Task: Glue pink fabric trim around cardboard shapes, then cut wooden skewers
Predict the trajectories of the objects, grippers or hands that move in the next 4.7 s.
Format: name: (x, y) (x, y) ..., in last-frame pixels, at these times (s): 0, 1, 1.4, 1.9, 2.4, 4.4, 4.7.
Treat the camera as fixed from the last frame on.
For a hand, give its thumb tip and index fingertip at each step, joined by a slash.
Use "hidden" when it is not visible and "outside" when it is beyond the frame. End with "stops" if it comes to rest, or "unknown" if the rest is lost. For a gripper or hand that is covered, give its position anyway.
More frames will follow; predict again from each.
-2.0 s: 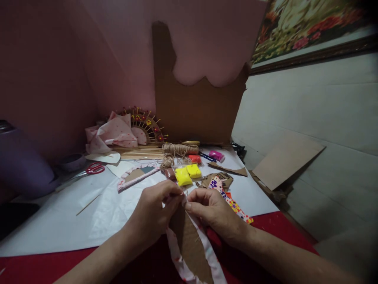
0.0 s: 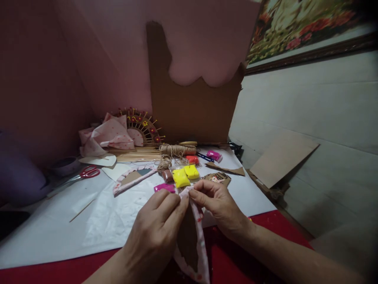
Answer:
cardboard half-circle with pink fabric trim: (189, 235) (185, 237) (184, 238) (183, 237) (185, 238) (168, 217) (169, 218)
floral hot glue gun: (217, 183) (217, 183) (217, 183) (217, 183) (217, 183) (241, 172) (236, 180)
small glue-stained cardboard scrap: (217, 180) (217, 180) (217, 180) (217, 180) (217, 180) (216, 167) (215, 170)
left hand: (185, 210)/(194, 200) (185, 190)/(182, 210) (186, 194)/(177, 211) (188, 197)/(196, 201) (187, 198)/(196, 192) (166, 177)/(173, 187) (168, 178)/(175, 185)
right hand: (190, 190)/(192, 199) (188, 194)/(190, 202) (188, 194)/(189, 203) (187, 194)/(189, 203) (186, 195)/(190, 201) (231, 187)/(238, 197) unknown

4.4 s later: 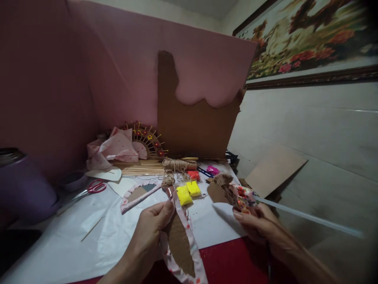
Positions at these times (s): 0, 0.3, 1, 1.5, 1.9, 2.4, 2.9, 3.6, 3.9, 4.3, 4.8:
cardboard half-circle with pink fabric trim: (181, 241) (182, 242) (208, 218) (209, 226) (196, 246) (193, 251) (194, 251) (194, 251) (194, 251) (194, 251) (192, 249)
floral hot glue gun: (242, 199) (237, 205) (228, 215) (261, 201) (230, 215) (220, 212) (221, 213) (223, 212) (224, 211) (224, 213) (235, 198)
small glue-stained cardboard scrap: (220, 190) (219, 193) (217, 199) stops
left hand: (178, 202)/(182, 210) (180, 203)/(184, 208) (199, 189)/(204, 196) (206, 192)/(206, 202) (194, 204)/(198, 217) (192, 206)/(196, 220) (193, 206)/(199, 219) (194, 208)/(199, 220) (193, 207)/(199, 220) (193, 207)/(199, 220) (188, 202)/(196, 214)

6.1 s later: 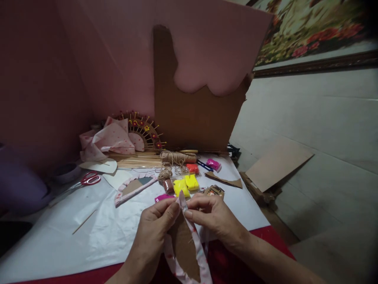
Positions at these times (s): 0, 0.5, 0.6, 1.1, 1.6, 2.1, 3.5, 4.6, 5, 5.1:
cardboard half-circle with pink fabric trim: (186, 245) (192, 245) (193, 244) (197, 251) (197, 254) (199, 250) (200, 240) (186, 248) (184, 250) (183, 250)
left hand: (185, 202)/(188, 203) (185, 203)/(192, 207) (185, 204)/(191, 203) (190, 207)/(188, 202) (185, 209)/(188, 207) (188, 214)/(195, 207) (185, 213)/(189, 204) (190, 207)/(189, 208) (192, 210)/(189, 203) (191, 210)/(188, 203)
right hand: (186, 212)/(183, 217) (185, 212)/(188, 216) (186, 213)/(189, 216) (187, 220)/(190, 222) (189, 219)/(190, 222) (193, 214)/(192, 217) (195, 212)/(194, 216) (208, 206)/(202, 199) (209, 212)/(201, 205) (210, 212)/(202, 204)

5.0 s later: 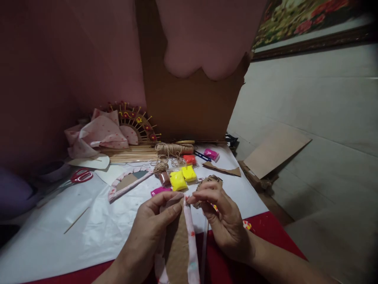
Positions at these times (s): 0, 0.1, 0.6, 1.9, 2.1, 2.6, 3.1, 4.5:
cardboard half-circle with pink fabric trim: (178, 245) (178, 246) (178, 246) (180, 248) (179, 251) (176, 254) (178, 253) (180, 258)
left hand: (187, 203)/(184, 196) (186, 203)/(183, 196) (186, 205)/(185, 194) (190, 210)/(187, 197) (189, 212)/(186, 197) stops
right hand: (205, 204)/(196, 197) (206, 204)/(197, 196) (209, 204)/(200, 195) (193, 202)/(195, 206) (196, 205)/(196, 209) (197, 208)/(193, 211) (194, 207)/(190, 210) (194, 218)/(187, 217)

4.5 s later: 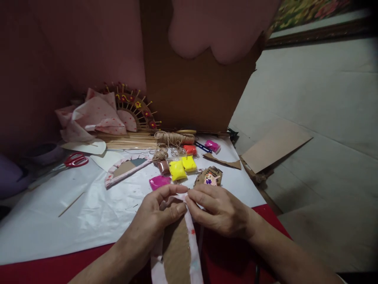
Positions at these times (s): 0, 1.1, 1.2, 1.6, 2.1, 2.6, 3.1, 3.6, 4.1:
cardboard half-circle with pink fabric trim: (177, 246) (178, 241) (177, 240) (169, 242) (178, 246) (176, 246) (179, 243) (185, 223) (180, 224)
left hand: (190, 202)/(186, 190) (183, 191)/(182, 180) (184, 191)/(183, 181) (189, 200)/(190, 184) (185, 196)/(185, 182) (182, 194)/(182, 182) (184, 196)/(183, 184) (194, 204)/(190, 189) (188, 196)/(189, 183)
right hand: (193, 207)/(185, 206) (195, 200)/(190, 204) (198, 194)/(193, 203) (192, 203)/(188, 200) (190, 200)/(187, 200) (191, 198)/(184, 199) (186, 200)/(187, 202) (197, 184)/(197, 189) (188, 201)/(186, 200)

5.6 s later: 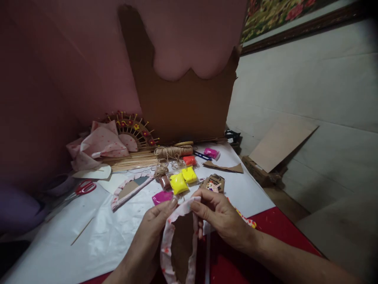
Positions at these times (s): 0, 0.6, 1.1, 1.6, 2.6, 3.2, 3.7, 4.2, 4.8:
cardboard half-circle with pink fabric trim: (181, 241) (184, 244) (182, 241) (181, 240) (179, 240) (179, 240) (178, 239) (173, 232) (171, 230)
floral hot glue gun: (217, 192) (217, 192) (217, 192) (217, 192) (217, 192) (217, 192) (217, 192) (223, 212) (231, 198)
left hand: (181, 202)/(192, 209) (184, 208)/(190, 224) (188, 208)/(191, 220) (184, 205)/(187, 219) (178, 201)/(183, 213) (180, 200)/(185, 215) (179, 200)/(181, 214) (170, 196)/(170, 205) (163, 194)/(163, 207)
right hand: (191, 203)/(193, 213) (190, 202)/(194, 211) (198, 192)/(192, 213) (192, 196)/(191, 203) (199, 197)/(204, 188) (222, 185)/(218, 197) (217, 171)/(218, 190) (228, 203)/(230, 206) (225, 206)/(222, 195)

